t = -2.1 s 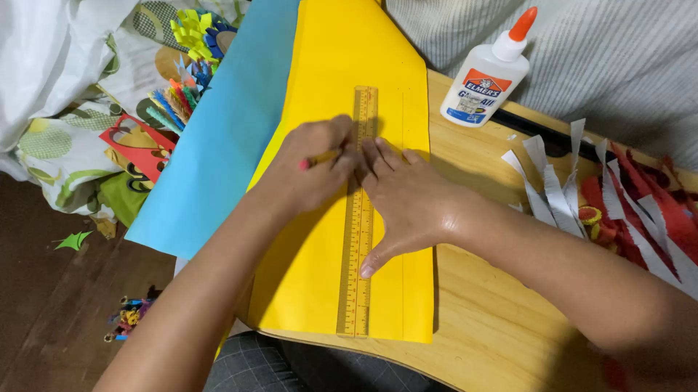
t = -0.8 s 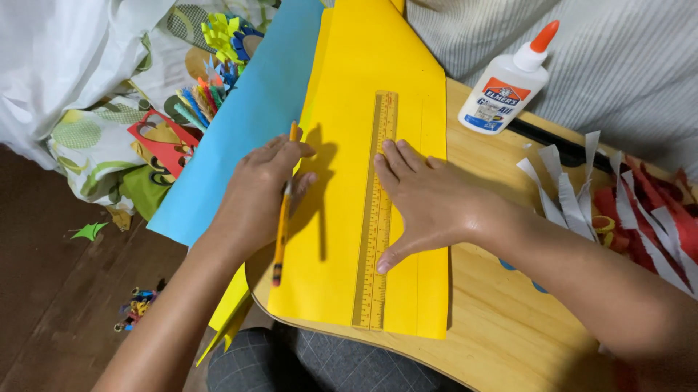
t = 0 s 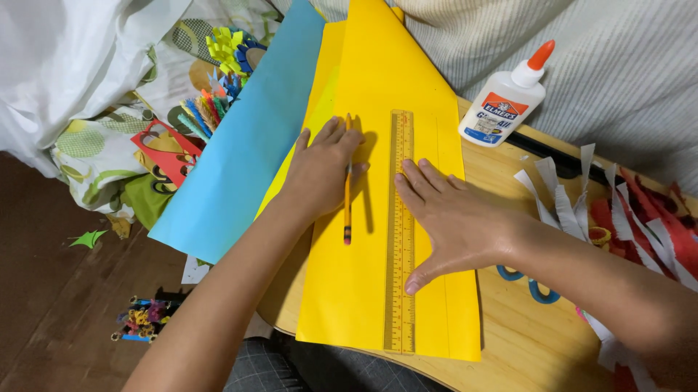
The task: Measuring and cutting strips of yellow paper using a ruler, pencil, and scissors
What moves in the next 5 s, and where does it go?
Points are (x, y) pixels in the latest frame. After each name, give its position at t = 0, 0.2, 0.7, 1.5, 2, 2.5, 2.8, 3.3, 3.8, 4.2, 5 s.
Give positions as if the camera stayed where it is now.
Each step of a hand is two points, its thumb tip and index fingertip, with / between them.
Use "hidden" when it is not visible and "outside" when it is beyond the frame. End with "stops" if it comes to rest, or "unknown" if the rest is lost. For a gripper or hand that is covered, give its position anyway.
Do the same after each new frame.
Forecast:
clear plastic ruler: (401, 231) (401, 227) (367, 212) (372, 216) (380, 214) (380, 216) (381, 215) (380, 216) (381, 216) (380, 222) (376, 224)
yellow pencil with eraser: (348, 180) (362, 172) (359, 169) (369, 175) (369, 167) stops
left hand: (361, 163)/(360, 141) (369, 150)/(376, 135) (359, 166)/(371, 130) (367, 172)/(388, 134) (371, 158)/(394, 131) (370, 160)/(390, 133) (374, 157)/(391, 133) (372, 162)/(390, 132) (379, 152)/(389, 135) (370, 164)/(388, 135) (377, 155)/(393, 134)
right hand: (406, 293)/(397, 176) (405, 294)/(396, 176) (375, 282)/(368, 167) (380, 289)/(380, 174) (382, 293)/(384, 178) (383, 295)/(383, 179) (382, 298)/(384, 180) (383, 297)/(383, 181) (383, 297)/(383, 181) (378, 290)/(383, 181) (375, 290)/(383, 179)

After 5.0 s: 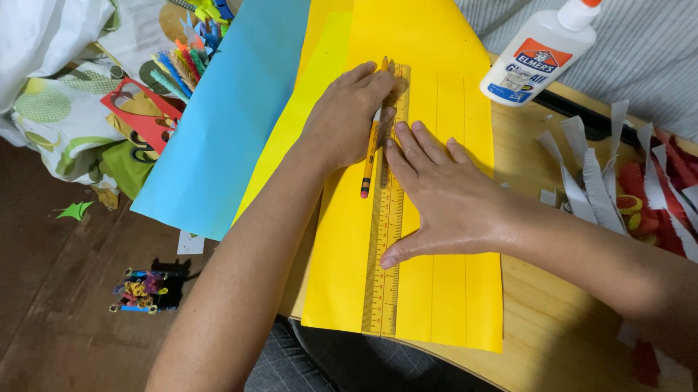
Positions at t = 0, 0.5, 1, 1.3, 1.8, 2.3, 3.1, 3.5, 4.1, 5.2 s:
yellow pencil with eraser: (374, 130) (374, 129) (375, 129) (375, 129) (375, 129) (374, 129) (375, 130) (375, 130) (375, 130) (301, 72)
left hand: (381, 114)/(399, 89) (380, 118)/(397, 90) (378, 120)/(396, 94) (379, 120)/(396, 92) (381, 115)/(398, 91) (384, 116)/(396, 94) (382, 115)/(399, 91) (385, 111)/(396, 97) (384, 111)/(393, 99) (339, 23)/(355, 38)

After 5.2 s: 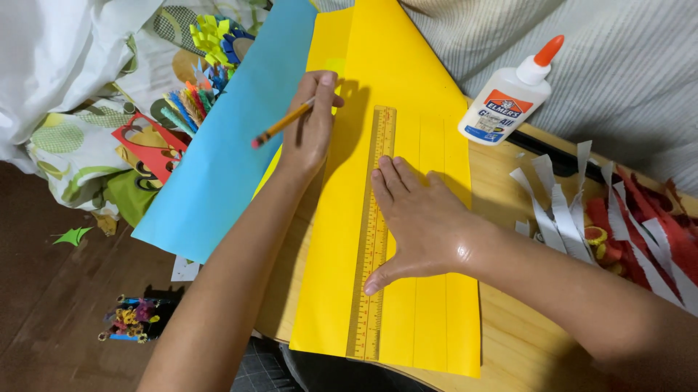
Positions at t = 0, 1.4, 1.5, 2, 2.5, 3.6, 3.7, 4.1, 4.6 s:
yellow pencil with eraser: (294, 115) (348, 102) (350, 103) (356, 114) (321, 203) (191, 307) (138, 278) (256, 199) (302, 176)
left hand: (327, 76)/(342, 87) (371, 105)/(366, 107) (370, 105)/(367, 107) (373, 112)/(369, 116) (358, 187)/(349, 199) (312, 344)/(308, 355) (294, 268)/(297, 279) (328, 165)/(327, 175) (312, 143)/(319, 144)

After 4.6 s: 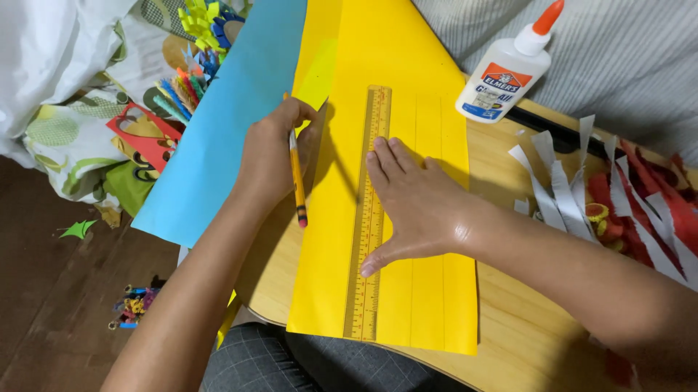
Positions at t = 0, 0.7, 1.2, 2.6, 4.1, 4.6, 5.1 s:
clear plastic ruler: (370, 212) (380, 220) (352, 216) (349, 216) (354, 209) stops
yellow pencil with eraser: (294, 161) (317, 124) (321, 128) (332, 135) stops
left hand: (304, 127)/(310, 128) (322, 104)/(336, 93) (324, 90)/(345, 93) (347, 105)/(361, 98) (342, 111)/(357, 95) (348, 110)/(362, 92) (348, 117)/(360, 96)
right hand: (362, 274)/(369, 155) (377, 283)/(374, 160) (348, 276)/(345, 155) (345, 270)/(346, 156) (351, 260)/(349, 149) stops

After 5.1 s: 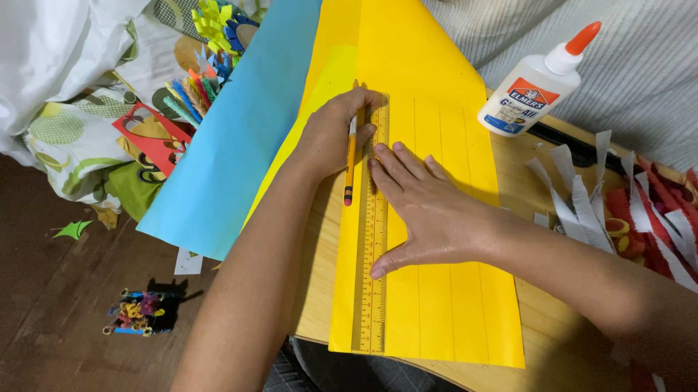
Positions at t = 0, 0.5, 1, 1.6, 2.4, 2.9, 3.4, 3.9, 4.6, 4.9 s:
yellow pencil with eraser: (352, 144) (353, 143) (353, 144) (354, 143) (301, 101) (333, 115) (342, 117) (353, 115) (329, 247) (315, 365)
left hand: (368, 127)/(381, 106) (366, 128)/(378, 109) (366, 127)/(379, 110) (367, 126)/(379, 110) (341, 76)/(339, 95) (365, 92)/(360, 102) (368, 95)/(362, 101) (370, 96)/(364, 104) (364, 216)/(354, 232) (355, 305)/(350, 310)

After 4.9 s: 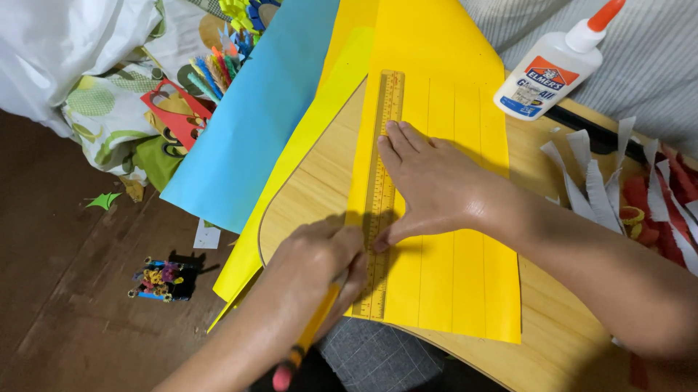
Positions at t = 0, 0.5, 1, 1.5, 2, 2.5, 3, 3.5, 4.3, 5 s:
clear plastic ruler: (381, 194) (381, 194) (381, 194) (363, 193) (358, 192) (354, 191) (348, 190) (331, 158) (615, 286) (615, 286)
yellow pencil with eraser: (318, 318) (313, 373) (272, 181) (312, 183) (316, 186) (315, 185) (335, 188) (331, 171) (469, 286) (415, 312)
left hand: (358, 268)/(353, 271) (358, 323)/(339, 336) (312, 122)/(317, 120) (337, 149)/(334, 131) (348, 162)/(338, 128) (344, 165)/(339, 131) (368, 173)/(330, 135) (333, 127)/(327, 118) (496, 259)/(498, 245) (437, 341)/(453, 288)
right hand: (375, 245)/(380, 137) (372, 249)/(380, 136) (375, 245)/(381, 137) (353, 246)/(353, 136) (341, 247)/(349, 140) (337, 247)/(347, 140) (452, 229)/(446, 136) (641, 197)/(640, 151) (603, 228)/(603, 181) (537, 87)/(548, 59)

